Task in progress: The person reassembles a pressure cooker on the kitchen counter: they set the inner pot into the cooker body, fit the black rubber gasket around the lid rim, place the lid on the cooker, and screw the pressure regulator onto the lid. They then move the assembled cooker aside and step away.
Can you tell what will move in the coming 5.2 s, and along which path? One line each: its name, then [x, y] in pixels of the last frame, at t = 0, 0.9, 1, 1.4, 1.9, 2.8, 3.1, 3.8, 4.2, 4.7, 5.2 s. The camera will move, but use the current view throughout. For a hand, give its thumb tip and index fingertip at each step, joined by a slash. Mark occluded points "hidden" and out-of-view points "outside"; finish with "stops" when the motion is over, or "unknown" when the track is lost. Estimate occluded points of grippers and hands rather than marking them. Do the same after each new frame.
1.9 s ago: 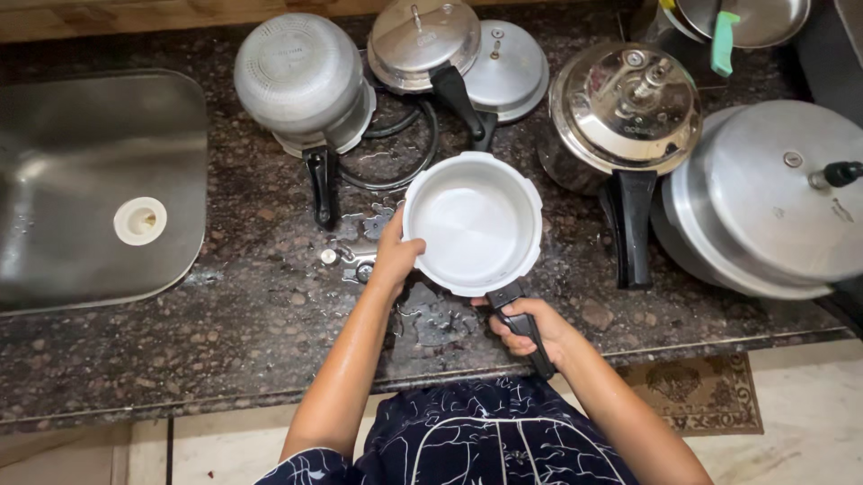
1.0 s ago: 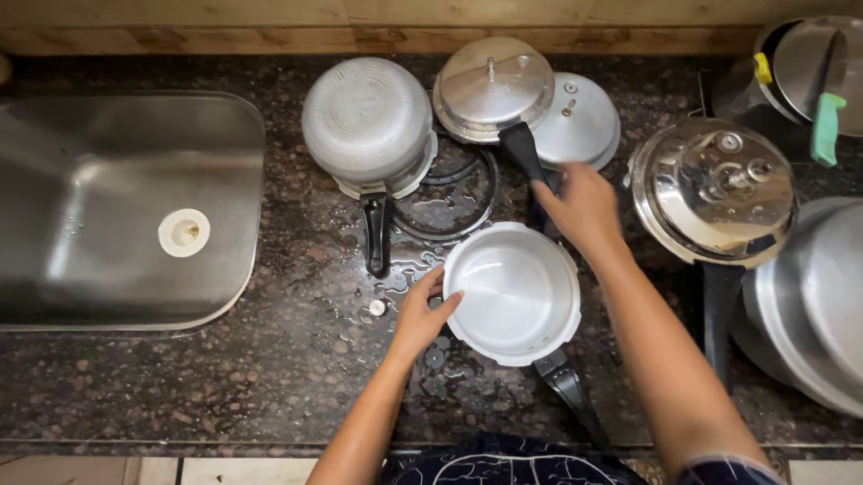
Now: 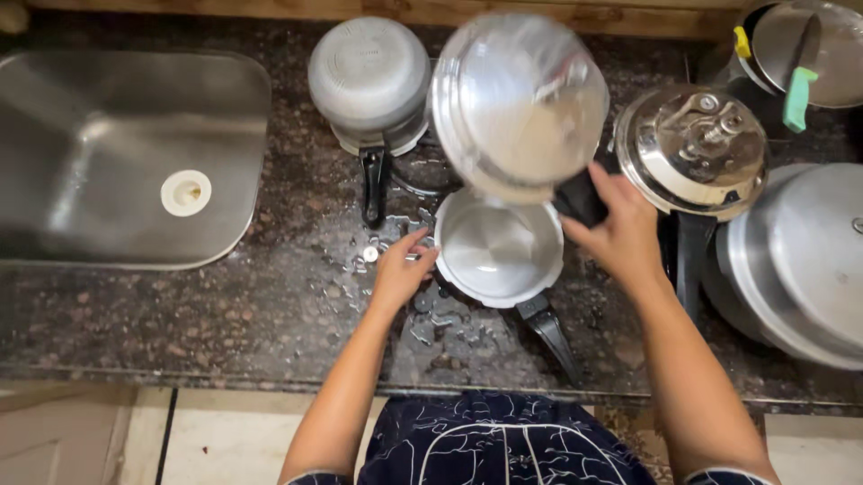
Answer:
shiny cooker lid with black handle: [519, 108] [500, 243] [498, 239] [499, 232] [365, 236] [316, 249] [326, 240] [360, 219] [359, 220] [352, 215] [332, 211]
black rubber gasket ring: [434, 102] [434, 102] [434, 102] [434, 102] [434, 102] [434, 102] [434, 106] [436, 90] [437, 101] [477, 48] [456, 169]
left hand: [435, 253]/[425, 233] [429, 237]/[438, 241] [428, 237]/[438, 240] [426, 232]/[437, 236] [317, 288]/[345, 243] [270, 296]/[282, 262] [280, 282]/[293, 251] [297, 239]/[325, 226] [299, 234]/[328, 219] [296, 233]/[323, 212] [276, 236]/[301, 214]
right hand: [563, 221]/[591, 162] [570, 305]/[568, 254] [570, 303]/[567, 253] [565, 301]/[569, 248] [461, 326]/[436, 335] [482, 161]/[493, 152] [477, 113]/[492, 116] [467, 76]/[470, 67] [453, 43]/[466, 33] [534, 1]/outside [575, 117]/[555, 119]

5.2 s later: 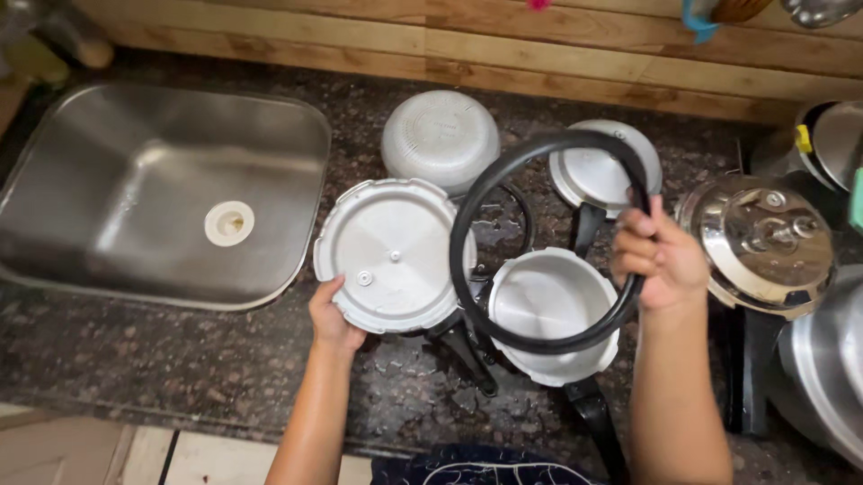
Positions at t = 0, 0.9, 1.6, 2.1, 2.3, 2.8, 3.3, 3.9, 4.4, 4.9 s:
shiny cooker lid with black handle: [394, 256] [507, 321] [524, 323] [530, 329] [526, 323] [534, 323] [517, 305] [550, 392] [543, 400] [548, 403]
black rubber gasket ring: [550, 242] [532, 372] [536, 367] [539, 355] [537, 350] [543, 343] [520, 315] [557, 407] [551, 416] [557, 419]
left hand: [338, 276]/[360, 254] [430, 310]/[468, 304] [461, 322]/[479, 311] [457, 309]/[482, 299] [455, 305]/[481, 296] [458, 305]/[486, 298] [454, 313]/[473, 299] [484, 360]/[497, 330] [479, 384]/[499, 326] [480, 384]/[500, 328]
right hand: [660, 199]/[641, 200] [581, 298]/[571, 277] [523, 362]/[532, 339] [496, 401]/[498, 390] [500, 426]/[501, 398] [497, 391]/[496, 375] [568, 365]/[587, 327] [603, 351]/[582, 305] [582, 344]/[571, 316] [586, 359]/[575, 333]

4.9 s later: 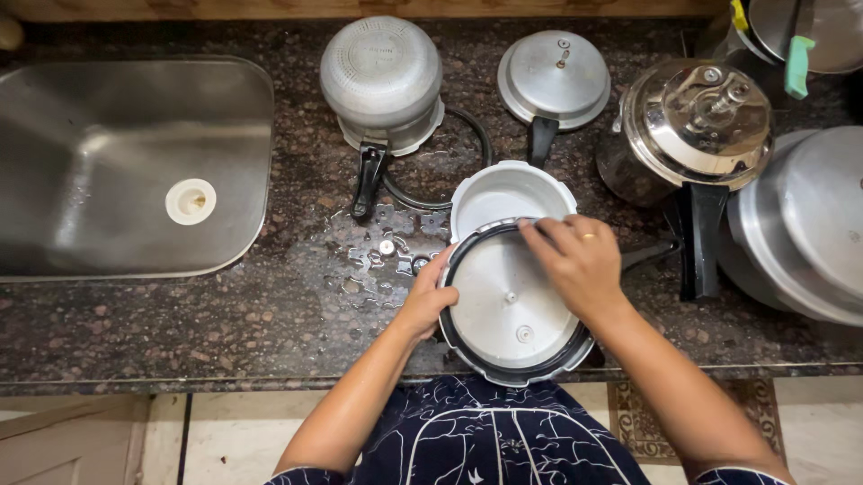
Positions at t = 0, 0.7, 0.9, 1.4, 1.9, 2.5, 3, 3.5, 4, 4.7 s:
shiny cooker lid with black handle: [516, 300] [504, 285] [503, 289] [499, 273] [501, 272] [489, 260] [485, 257] [493, 279] [571, 208] [520, 211]
black rubber gasket ring: [516, 300] [504, 287] [503, 289] [499, 274] [501, 273] [489, 260] [485, 257] [493, 283] hidden hidden
left hand: [454, 298]/[468, 244] [443, 297]/[451, 239] [443, 298]/[451, 239] [442, 297]/[441, 237] [443, 296]/[441, 237] [433, 291]/[422, 233] [431, 290]/[422, 234] [414, 273]/[447, 219] [452, 185]/[473, 134] [449, 182]/[460, 192]
right hand: [544, 248]/[529, 224] [549, 247]/[545, 229] [548, 235]/[546, 230] [562, 232]/[568, 223] [561, 233]/[559, 213] [556, 234]/[567, 226] [549, 232]/[555, 225] [632, 325]/[607, 301] [632, 315]/[645, 261] [596, 276]/[592, 227]

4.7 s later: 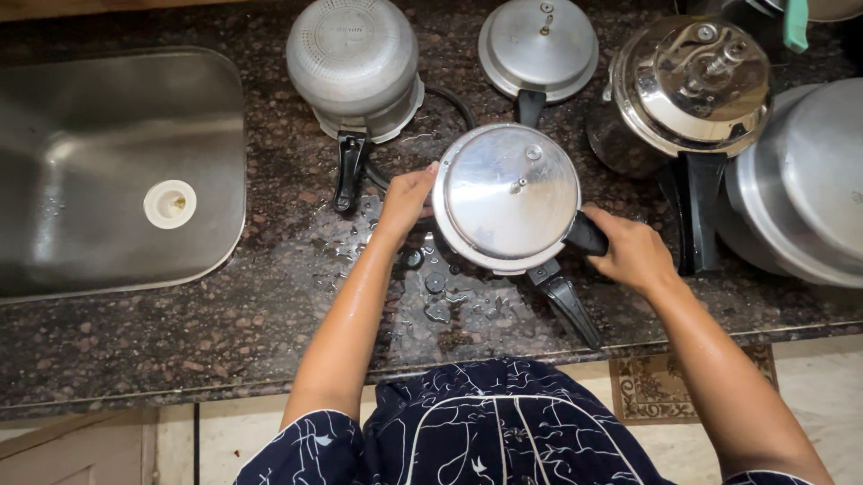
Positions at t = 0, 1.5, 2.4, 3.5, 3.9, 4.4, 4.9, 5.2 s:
small steel regulator weight: [376, 240] [376, 240] [376, 240] [376, 240] [376, 240] [385, 246] [417, 288] [431, 300]
left hand: [434, 169]/[447, 179] [515, 221]/[513, 161] [520, 234]/[536, 173] [361, 298]/[357, 287] [384, 280]/[380, 261] [399, 252]/[390, 235] [425, 294]/[413, 276] [439, 307]/[434, 288]
right hand: [591, 257]/[585, 206] [570, 317]/[633, 231] [599, 290]/[618, 243] [471, 306]/[462, 291] [455, 306]/[446, 276] [473, 301]/[471, 288] [443, 299]/[450, 273] [447, 299]/[452, 278]

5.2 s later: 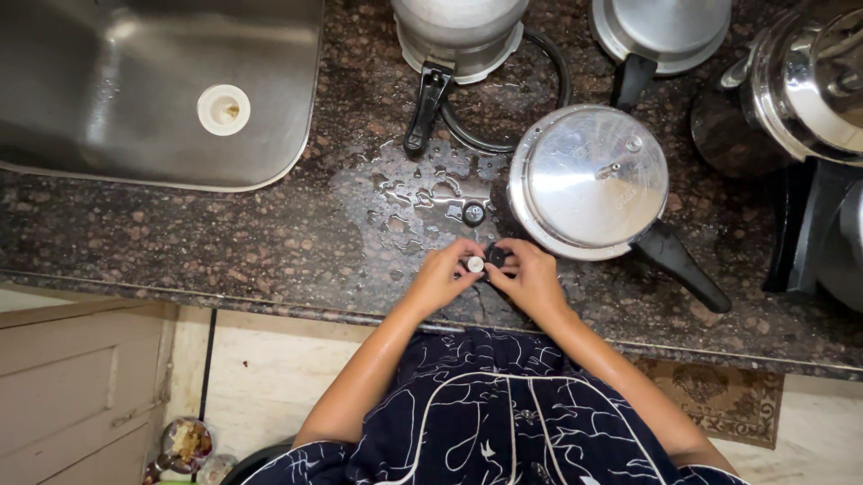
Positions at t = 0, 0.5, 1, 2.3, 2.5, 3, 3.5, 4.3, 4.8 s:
small steel regulator weight: [475, 264] [469, 259] [478, 264] [469, 264] [478, 266] [514, 276] [524, 271] [530, 270] [533, 268]
black plastic regulator cap: [496, 255] [495, 258] [492, 262] [476, 263] [485, 265] [533, 276] [544, 273] [549, 271] [552, 269]
left hand: [480, 272]/[478, 252] [477, 267]/[468, 244] [485, 273]/[464, 233] [481, 277]/[475, 248] [488, 282]/[484, 252] [520, 288]/[518, 239] [524, 279]/[526, 232] [532, 276]/[537, 215] [532, 274]/[548, 215]
right hand: [489, 266]/[498, 245] [490, 273]/[497, 245] [490, 278]/[493, 244] [520, 259]/[513, 229] [515, 267]/[517, 253] [547, 289]/[551, 267] [557, 281]/[561, 262] [559, 282]/[566, 258] [562, 282]/[573, 262]

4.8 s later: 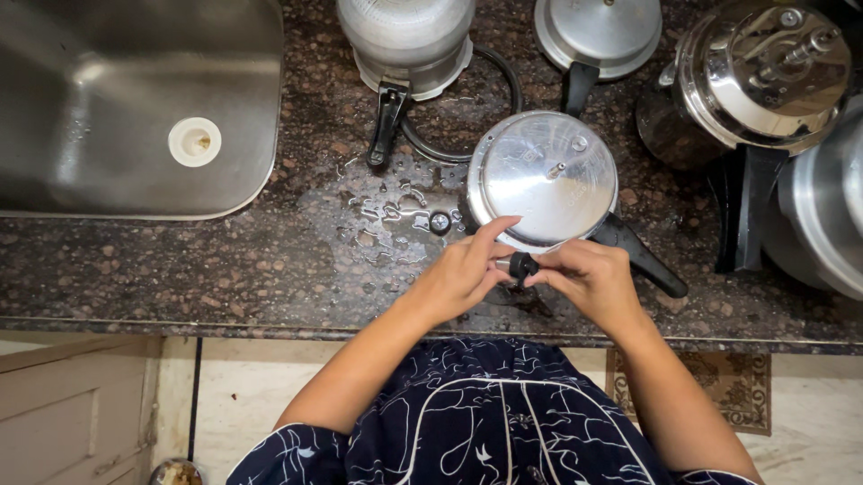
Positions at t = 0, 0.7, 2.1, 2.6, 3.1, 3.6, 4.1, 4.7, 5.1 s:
small steel regulator weight: [503, 265] [509, 264] [515, 266] [523, 253] [582, 174] [567, 179] [554, 183] stops
black plastic regulator cap: [522, 265] [530, 266] [533, 268] [535, 252] [591, 166] [563, 177] [563, 180] [560, 173] [557, 177]
left hand: [504, 272]/[513, 214] [504, 269]/[515, 216] [511, 274]/[524, 213] [516, 255]/[530, 218] [527, 219]/[528, 170] [554, 214]/[558, 148] [552, 215]/[559, 158] stops
right hand: [534, 277]/[543, 258] [539, 280]/[552, 261] [543, 288]/[551, 259] [534, 265]/[555, 254] [587, 174]/[601, 152] [567, 195]/[549, 163] [564, 193]/[562, 170] [557, 189]/[566, 165] [558, 191]/[550, 163]

